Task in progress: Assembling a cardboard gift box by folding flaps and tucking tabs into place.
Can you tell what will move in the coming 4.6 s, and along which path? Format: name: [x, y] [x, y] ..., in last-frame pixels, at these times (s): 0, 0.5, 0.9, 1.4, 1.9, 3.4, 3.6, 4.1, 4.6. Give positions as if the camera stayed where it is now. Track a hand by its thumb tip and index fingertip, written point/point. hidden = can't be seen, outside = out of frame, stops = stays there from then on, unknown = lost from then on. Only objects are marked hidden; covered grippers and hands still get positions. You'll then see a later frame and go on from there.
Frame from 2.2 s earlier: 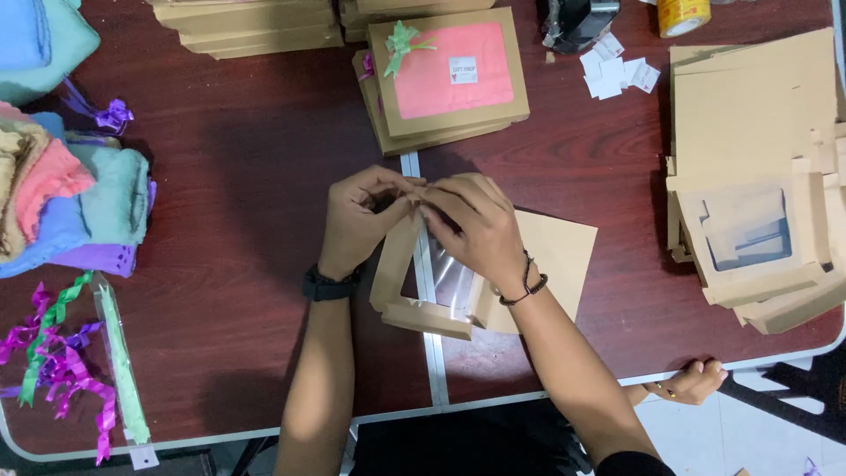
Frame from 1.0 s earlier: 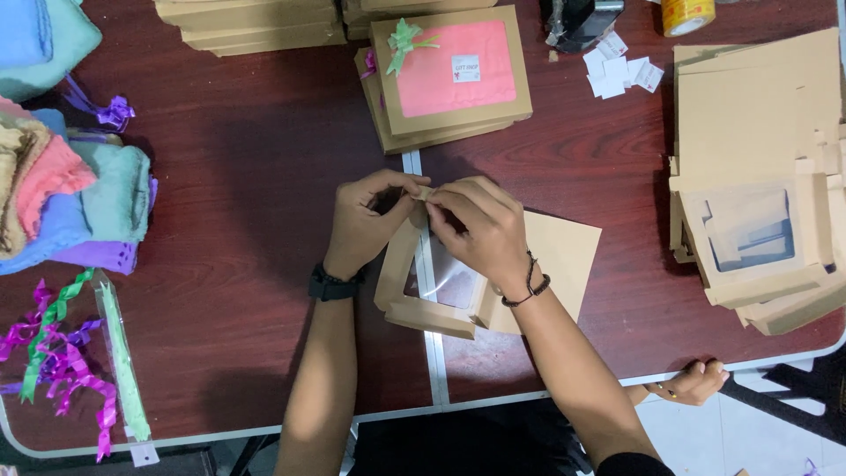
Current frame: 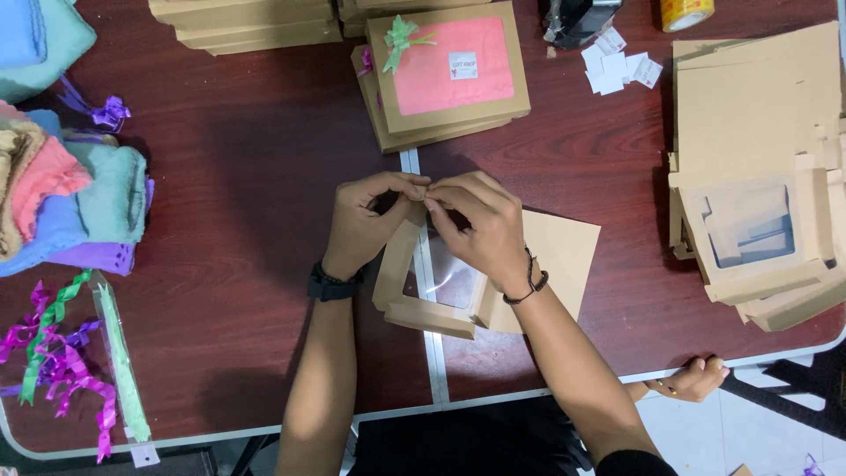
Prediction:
left hand: [412, 188]/[427, 190] [420, 185]/[430, 193] [422, 187]/[425, 201] [427, 188]/[428, 200] [431, 190]/[430, 202] [426, 180]/[438, 195] [441, 199]/[440, 191] [439, 191]/[437, 195] [431, 186]/[425, 212]
right hand: [428, 193]/[426, 197] [433, 190]/[431, 196] [431, 191]/[428, 194] [431, 195]/[429, 197] [440, 193]/[437, 195] [445, 193]/[438, 194] [445, 194]/[438, 197] [440, 186]/[436, 188] [447, 180]/[435, 186]

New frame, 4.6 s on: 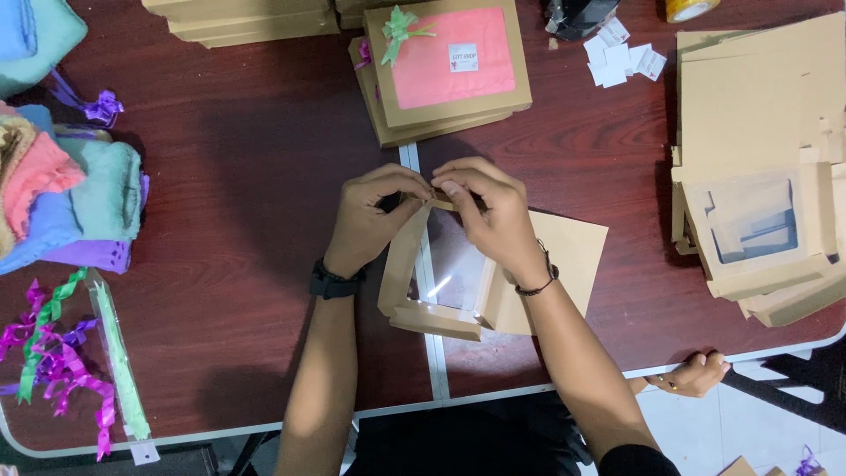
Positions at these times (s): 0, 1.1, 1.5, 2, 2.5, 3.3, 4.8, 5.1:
left hand: [431, 182]/[425, 208] [404, 197]/[413, 191] [403, 191]/[407, 195] [402, 191]/[402, 195] [394, 179]/[396, 180] [414, 178]/[422, 171] [417, 183]/[419, 184] [417, 182]/[419, 183]
right hand: [447, 176]/[434, 182] [422, 195]/[417, 200] [415, 196]/[411, 200] [415, 197]/[411, 206] [414, 205]/[414, 210] [480, 159]/[479, 149] [619, 16]/[622, 22] [615, 23]/[611, 25]

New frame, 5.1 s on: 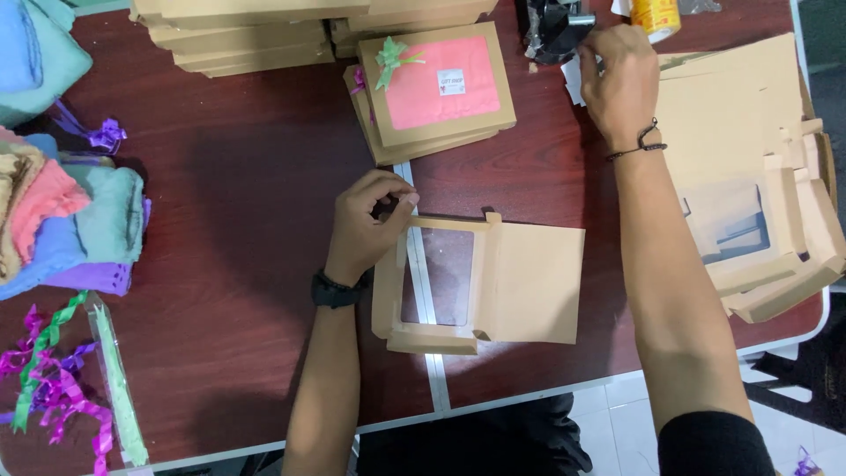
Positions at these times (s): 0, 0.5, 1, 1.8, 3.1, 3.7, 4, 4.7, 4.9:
unfolded cardboard box with clear window: [478, 283] [479, 282] [479, 265] [475, 244] [476, 246] [476, 246] [476, 246] [477, 249] [479, 253]
left hand: [414, 195]/[416, 197] [422, 217]/[418, 203] [415, 202]/[416, 203] [370, 171]/[382, 169] [397, 192]/[401, 181] [406, 189]/[408, 190] [406, 190]/[404, 183] [399, 192]/[408, 186] [415, 195]/[415, 193]
right hand: [588, 48]/[586, 50] [610, 79]/[601, 71] [464, 206]/[453, 198] [470, 175]/[461, 170] [461, 180]/[457, 172] [458, 179]/[456, 180] [460, 181]/[457, 180] [465, 183]/[462, 185] [463, 184]/[463, 188]

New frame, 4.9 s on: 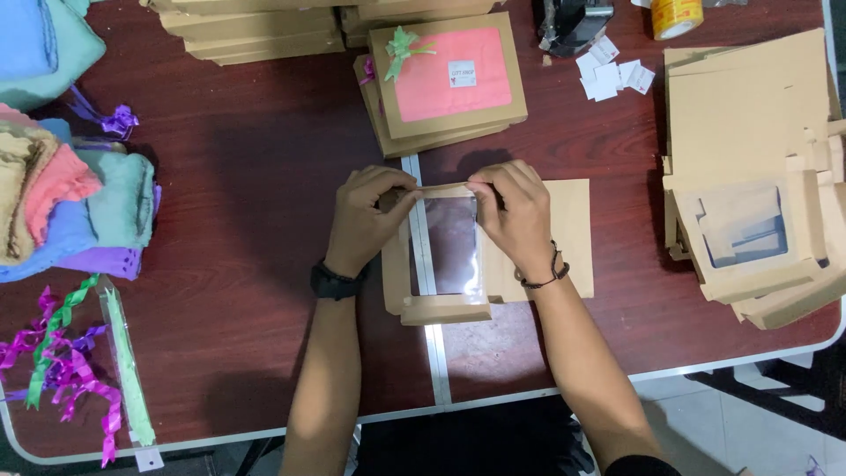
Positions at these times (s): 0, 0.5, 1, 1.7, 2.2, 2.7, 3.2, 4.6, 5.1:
left hand: [420, 188]/[420, 186] [406, 185]/[404, 187] [410, 189]/[407, 193] [423, 203]/[422, 203] [427, 188]/[429, 199] [452, 185]/[447, 199] [442, 184]/[444, 195] [470, 184]/[471, 181] [474, 182]/[474, 179]
right hand: [470, 178]/[470, 183] [468, 180]/[472, 181] [468, 186]/[475, 188] [476, 191]/[479, 191] [482, 191]/[487, 192] [480, 191]/[483, 190] [480, 190]/[482, 192] [503, 191]/[492, 176] [502, 188]/[491, 175]

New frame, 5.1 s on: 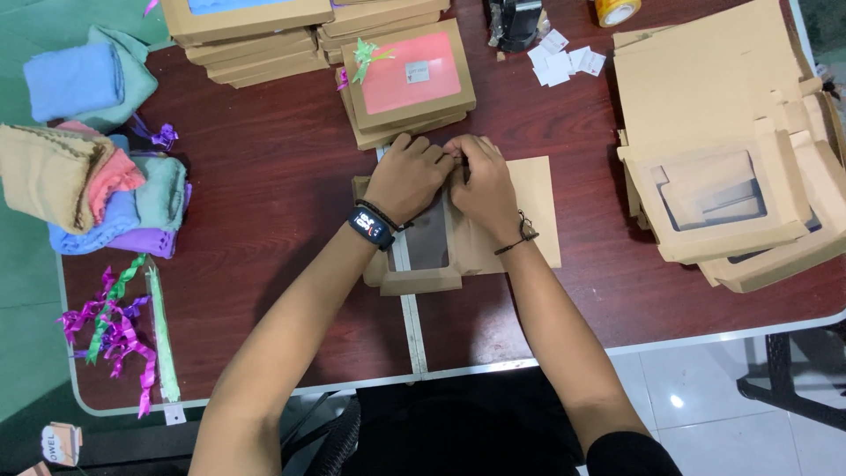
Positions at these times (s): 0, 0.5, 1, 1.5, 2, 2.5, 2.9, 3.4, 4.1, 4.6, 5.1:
unfolded cardboard box with clear window: [456, 222] [456, 223] [457, 223] [455, 221] [457, 222] [458, 221] [459, 221] [459, 220] [457, 220] [449, 206] [433, 202]
left hand: [440, 168]/[440, 165] [407, 172]/[407, 169] [372, 174]/[371, 176] [373, 177]/[369, 179] [380, 176]/[378, 181] [387, 174]/[382, 179] [391, 173]/[392, 178] [400, 172]/[400, 180] [406, 177]/[402, 160] [389, 155]/[392, 148] [362, 150]/[363, 139]
right hand: [462, 168]/[447, 156] [457, 165]/[445, 158] [456, 165]/[445, 159] [455, 163]/[444, 158] [454, 163]/[445, 159] [456, 163]/[445, 158] [455, 163]/[445, 158] [455, 162]/[444, 157] [456, 163]/[440, 158] [436, 158]/[429, 140] [434, 144]/[423, 143]

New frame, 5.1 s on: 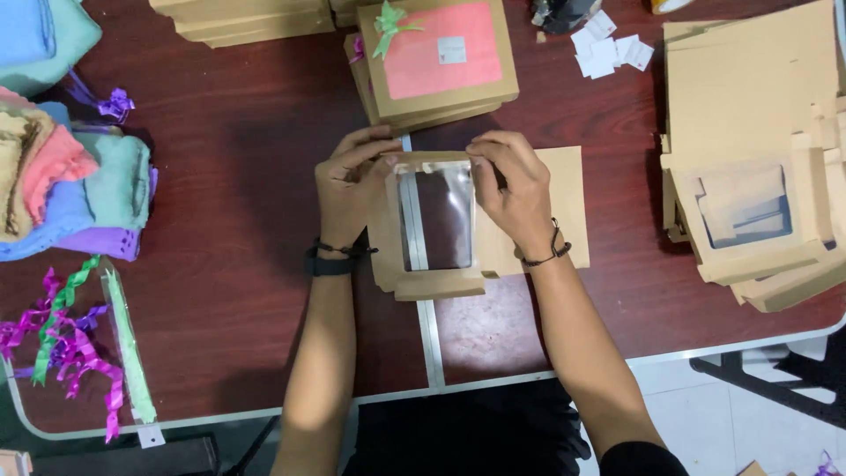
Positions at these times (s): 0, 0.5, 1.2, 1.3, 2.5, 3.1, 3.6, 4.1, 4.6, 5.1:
unfolded cardboard box with clear window: [476, 219] [476, 219] [480, 225] [481, 226] [482, 234] [487, 233] [496, 233] stops
left hand: [395, 153]/[397, 140] [395, 165]/[408, 138] [413, 175]/[418, 148] [415, 176]/[420, 149] [415, 180]/[425, 156] [422, 182]/[430, 162] [425, 177]/[432, 164] [430, 183]/[434, 175] stops
right hand: [481, 152]/[468, 150] [483, 164]/[474, 167] [472, 170]/[478, 155] [476, 170]/[479, 156] [473, 172]/[475, 157] [474, 173]/[469, 156] [484, 172]/[474, 153] [478, 175]/[467, 164] [477, 177]/[467, 173] [472, 174]/[460, 166]

